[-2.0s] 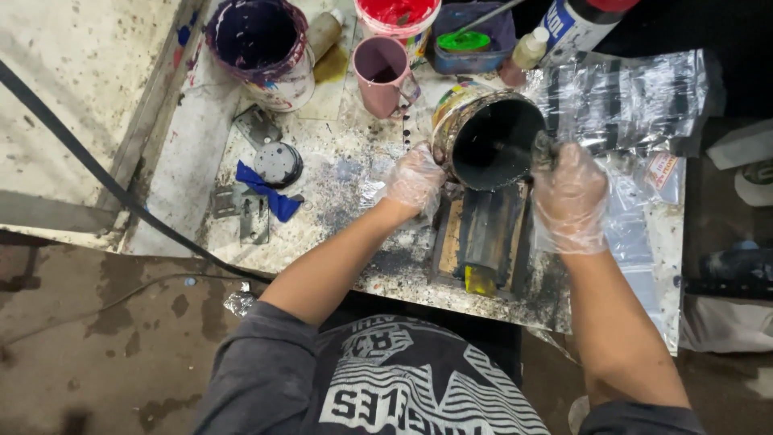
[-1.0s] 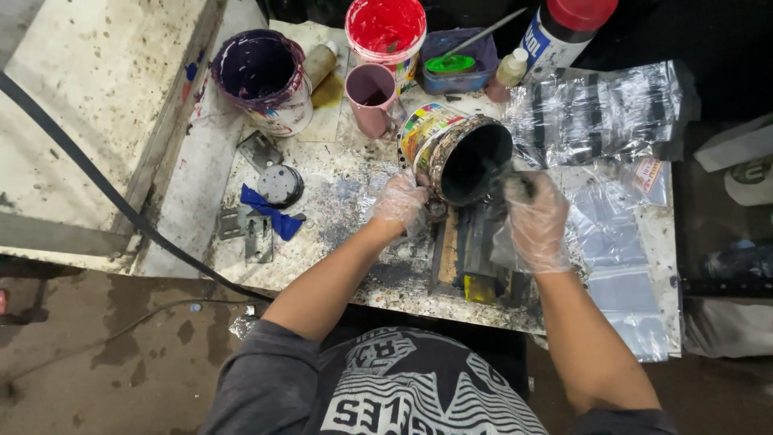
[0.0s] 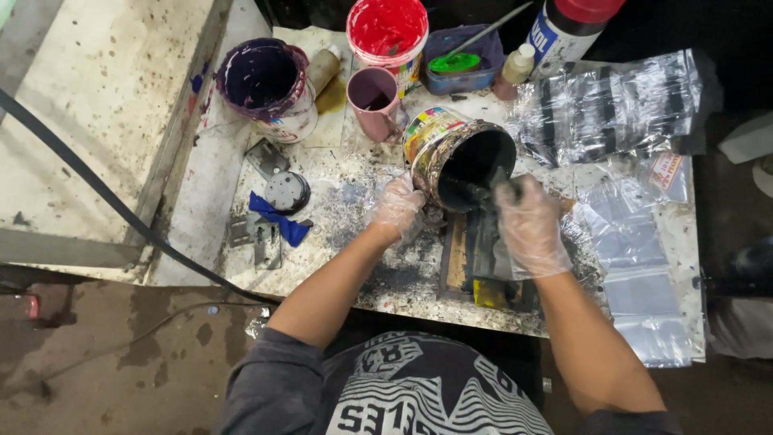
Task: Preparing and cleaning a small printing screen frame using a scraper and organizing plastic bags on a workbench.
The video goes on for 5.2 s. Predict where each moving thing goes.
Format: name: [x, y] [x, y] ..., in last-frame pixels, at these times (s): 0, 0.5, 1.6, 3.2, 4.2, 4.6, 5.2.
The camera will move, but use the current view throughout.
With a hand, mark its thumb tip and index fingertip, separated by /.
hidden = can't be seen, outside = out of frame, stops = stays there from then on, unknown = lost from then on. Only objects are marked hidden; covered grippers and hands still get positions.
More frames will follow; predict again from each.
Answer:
multicolored bucket of dark ink: [460, 158] [463, 154] [469, 146] [460, 114] [454, 119] stops
ink-coated stirring stick: [483, 193] [482, 191] [524, 190] [546, 228] [545, 228] [547, 228] [543, 240]
left hand: [424, 205]/[427, 203] [426, 199]/[427, 198] [436, 180]/[437, 177] [432, 151]/[433, 151] [434, 168]/[433, 168] [408, 198]/[407, 195] [405, 220]/[402, 210]
right hand: [502, 176]/[509, 187] [503, 180]/[510, 192] [623, 217]/[595, 212] [628, 257]/[617, 256] [601, 243]/[602, 249] [609, 245]/[608, 252] [602, 256]/[605, 265]

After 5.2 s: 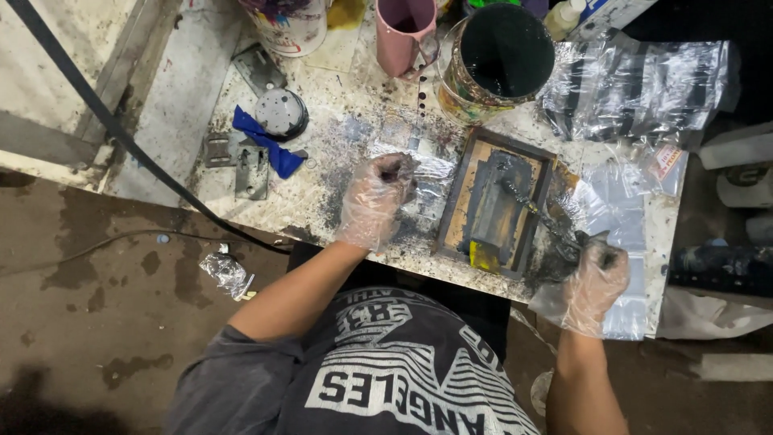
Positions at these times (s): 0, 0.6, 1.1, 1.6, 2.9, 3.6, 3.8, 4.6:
ink-coated stirring stick: [541, 215] [541, 216] [542, 214] [545, 115] hidden hidden hidden hidden
small yellow scraper: [484, 255] [484, 255] [484, 255] [484, 255] [502, 229] [509, 167] [509, 167] [504, 179]
left hand: [419, 172]/[416, 161] [411, 172]/[411, 162] [408, 179]/[411, 170] [416, 191]/[417, 170] [405, 171]/[455, 182] [427, 220]/[442, 198] [439, 225]/[448, 212] [446, 229]/[456, 208]
right hand: [596, 238]/[596, 247] [599, 243]/[595, 251] [594, 242]/[594, 248] [606, 135]/[606, 138] [512, 226]/[505, 245] [530, 170]/[527, 179] [527, 159]/[528, 174] [519, 175]/[524, 189]

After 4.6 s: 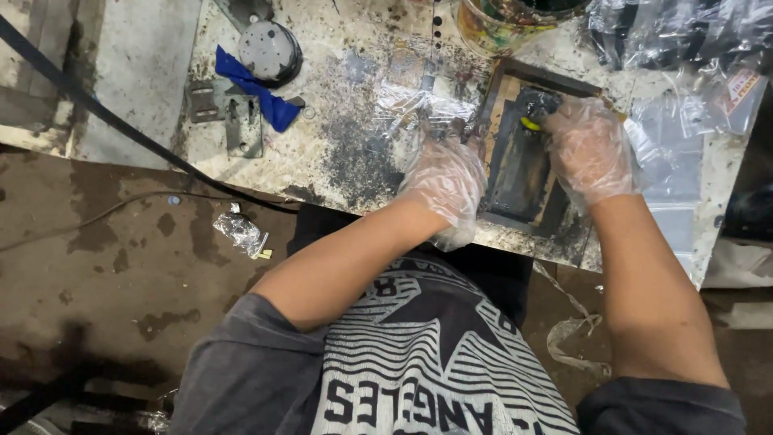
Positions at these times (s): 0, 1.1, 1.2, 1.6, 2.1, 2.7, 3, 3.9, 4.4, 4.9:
small yellow scraper: [530, 124] [535, 132] [534, 116] [525, 136] [509, 192] [537, 113] [528, 126] [509, 200] [528, 118] [504, 185]
right hand: [548, 119]/[553, 135] [546, 150]/[544, 158] [546, 135]/[543, 143] [543, 147]/[548, 153] [536, 195]/[546, 204] [558, 119]/[560, 133] [543, 129]/[555, 144] [540, 206]/[541, 211] [559, 127]/[555, 135] [528, 193]/[535, 208]

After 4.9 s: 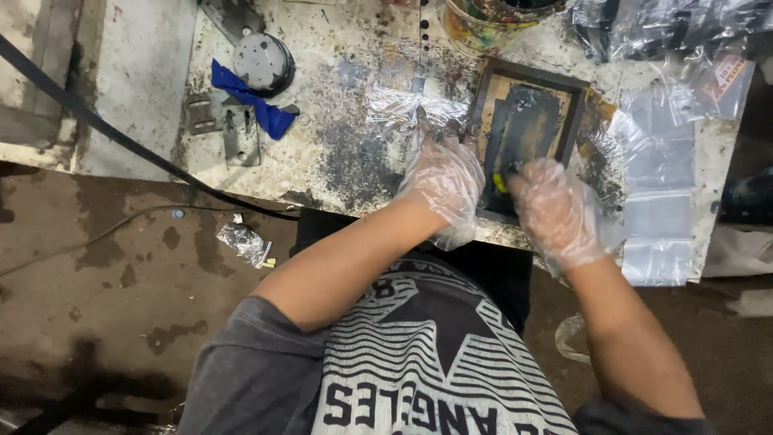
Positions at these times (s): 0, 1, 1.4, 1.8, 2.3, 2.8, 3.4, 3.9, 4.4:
small yellow scraper: [500, 182] [515, 110] [498, 180] [529, 157] [515, 187] [501, 202] [501, 209] [508, 212] [508, 212]
left hand: [467, 182]/[471, 153] [462, 180]/[472, 152] [465, 181]/[471, 152] [448, 186]/[461, 155] [463, 182]/[467, 154] [459, 182]/[464, 152] [459, 185]/[463, 156] [447, 183]/[455, 153] [462, 167]/[447, 182]
right hand: [524, 189]/[532, 203] [544, 114]/[538, 125] [528, 166]/[526, 187] [548, 160]/[551, 165] [519, 199]/[520, 193] [526, 222]/[523, 212] [508, 247]/[515, 216] [553, 250]/[552, 242] [562, 184]/[568, 207]

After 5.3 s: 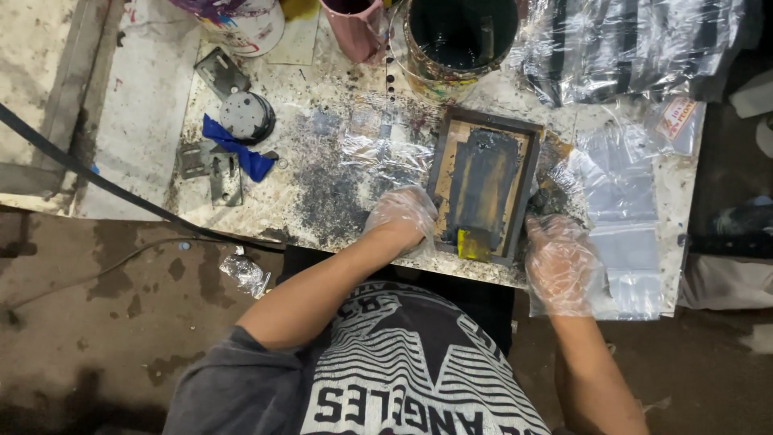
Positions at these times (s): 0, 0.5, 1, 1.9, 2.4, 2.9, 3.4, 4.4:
small wooden printing screen frame: [482, 186] [489, 186] [478, 190] [422, 179] [424, 179] [422, 178] [414, 181] [421, 174]
left hand: [433, 215]/[427, 221] [436, 214]/[430, 222] [418, 225]/[412, 230] [369, 207]/[365, 213] [373, 208]/[367, 214] [372, 210]/[365, 217] [375, 208]/[358, 191] [365, 162]/[373, 137]
right hand: [537, 244]/[531, 234] [532, 229]/[537, 234] [532, 228]/[538, 241] [535, 223]/[541, 230] [531, 221]/[533, 223] [530, 229]/[526, 225] [569, 222]/[554, 228] [418, 274]/[424, 246]

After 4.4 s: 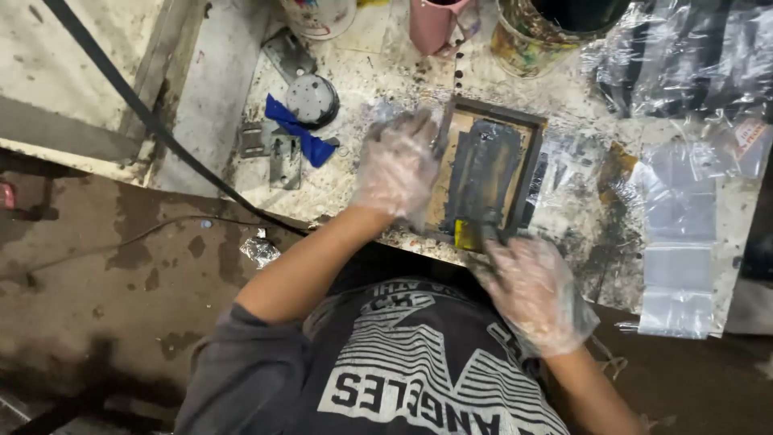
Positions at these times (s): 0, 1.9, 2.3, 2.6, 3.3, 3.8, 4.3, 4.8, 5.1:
small yellow scraper: [469, 236] [466, 171] [459, 216] [481, 169] [461, 196] [489, 143] [474, 191] [481, 166] [472, 208]
left hand: [438, 151]/[447, 127] [425, 238]/[425, 184] [426, 205]/[428, 175] [429, 202]/[431, 171] [428, 200]/[429, 172] [432, 204]/[435, 170] stops
right hand: [477, 269]/[485, 242] [500, 176]/[495, 172] [507, 212]/[499, 211] [522, 162]/[512, 163] [471, 216]/[462, 219] [483, 171]/[476, 177] [481, 208]/[478, 213] [486, 190]/[489, 195] [483, 230]/[490, 233]

